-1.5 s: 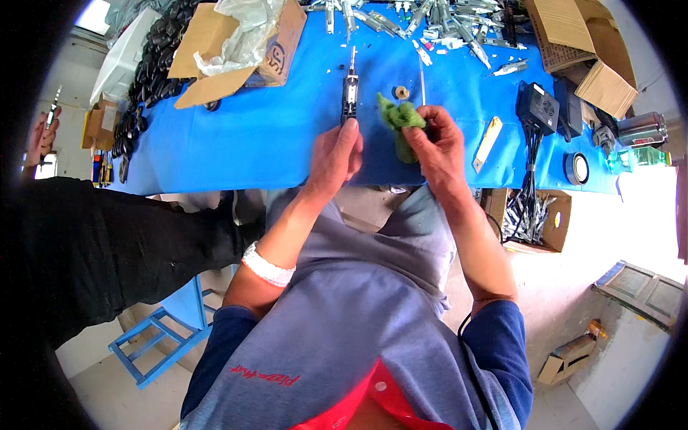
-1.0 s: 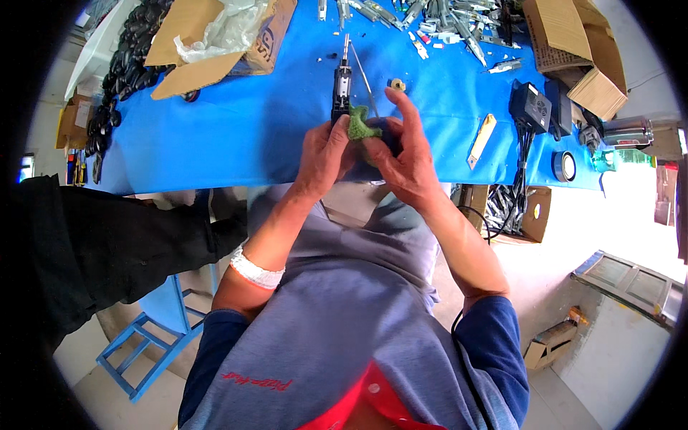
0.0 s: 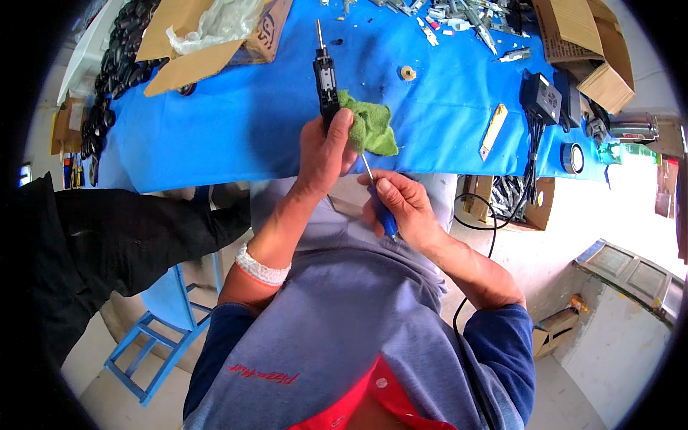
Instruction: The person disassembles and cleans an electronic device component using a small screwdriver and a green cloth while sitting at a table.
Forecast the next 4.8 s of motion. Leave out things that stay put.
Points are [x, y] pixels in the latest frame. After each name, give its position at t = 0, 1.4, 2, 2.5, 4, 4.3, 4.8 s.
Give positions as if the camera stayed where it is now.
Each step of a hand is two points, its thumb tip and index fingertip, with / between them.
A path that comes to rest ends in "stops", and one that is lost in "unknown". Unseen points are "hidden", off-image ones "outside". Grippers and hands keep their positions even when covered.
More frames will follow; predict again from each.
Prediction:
black electronic device with metal shaft: [327, 84] [331, 81] [313, 81] [326, 80] [344, 82] [349, 83] [354, 96]
green cloth: [370, 126] [372, 124] [363, 121] [368, 124] [425, 91] [464, 68] [465, 73]
blue-handled screwdriver: [374, 183] [374, 181] [368, 176] [378, 182] [455, 89] [485, 77] [472, 106]
left hand: [345, 111]/[357, 132] [356, 107]/[357, 127] [339, 101]/[346, 126] [351, 105]/[354, 128] [345, 110]/[353, 144] [350, 111]/[354, 146] [356, 124]/[359, 156]
right hand: [384, 180]/[360, 183] [370, 200]/[368, 185] [373, 172]/[355, 181] [383, 193]/[380, 197] [430, 97]/[428, 103] [488, 77]/[483, 80] [479, 131]/[481, 115]

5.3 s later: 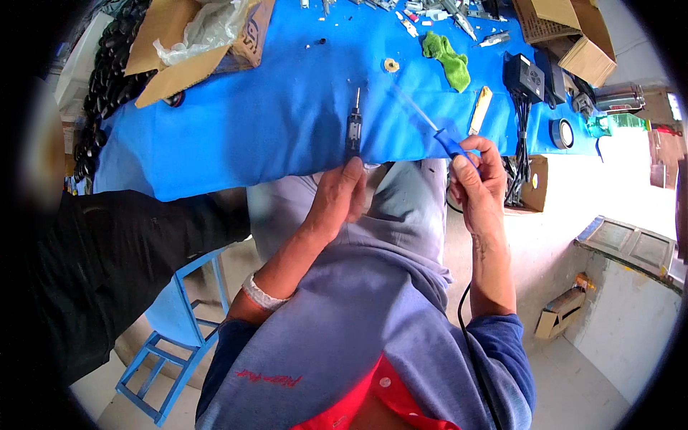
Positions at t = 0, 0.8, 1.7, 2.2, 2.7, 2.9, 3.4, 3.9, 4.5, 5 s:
blue-handled screwdriver: [443, 135] [440, 150] [432, 142] [434, 142] [435, 142] [435, 142] [424, 128] [412, 102] [410, 104] [393, 98]
right hand: [459, 159]/[459, 145] [485, 157]/[485, 153] [478, 147]/[475, 145] [479, 146]/[476, 145] [481, 147]/[478, 146] [478, 147]/[476, 145] [468, 125]/[467, 124] [450, 80]/[460, 69] [452, 81]/[458, 64] [429, 74]/[429, 56]

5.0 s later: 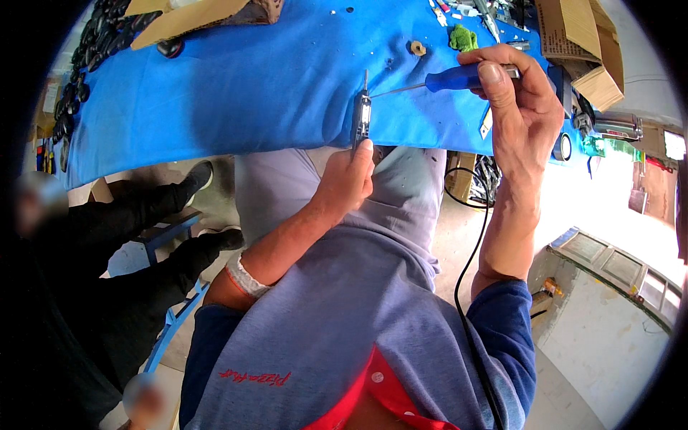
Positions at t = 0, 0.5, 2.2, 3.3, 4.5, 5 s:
blue-handled screwdriver: [437, 82] [432, 82] [418, 62] [425, 65] [439, 70] [421, 66]
right hand: [484, 69]/[482, 51] [490, 55]/[474, 38] [487, 14]/[461, 10] [504, 19]/[458, 2] [525, 43]/[445, 32] [493, 20]/[460, 18]

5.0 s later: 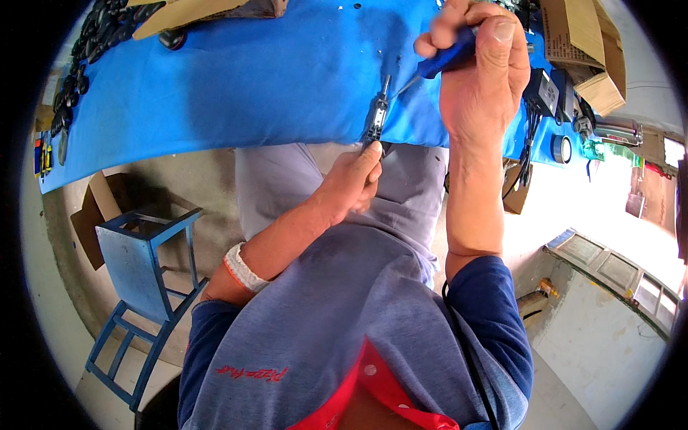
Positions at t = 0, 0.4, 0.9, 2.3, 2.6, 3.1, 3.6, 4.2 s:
blue-handled screwdriver: [432, 67] [451, 71] [435, 69] [441, 72] [443, 73] [447, 66] [427, 65] [435, 65]
right hand: [507, 25]/[474, 20] [542, 50]/[474, 23] [537, 40]/[484, 15] [524, 25]/[474, 28] [538, 42]/[481, 27] [534, 40]/[488, 28] [516, 28]/[463, 11] [511, 30]/[473, 15]

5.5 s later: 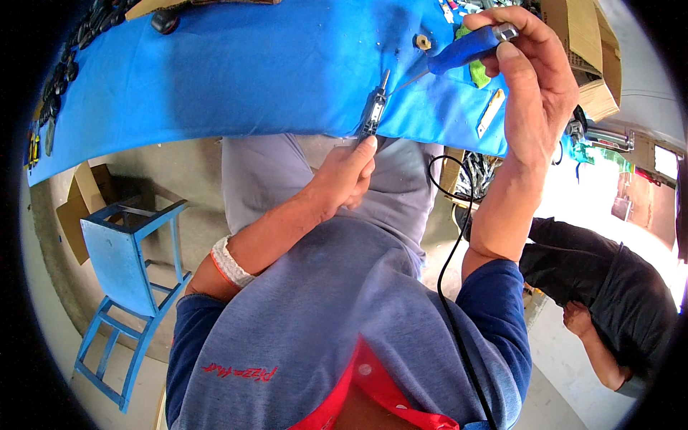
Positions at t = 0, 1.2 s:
right hand: [499, 40]/[497, 20] [500, 42]/[515, 19]

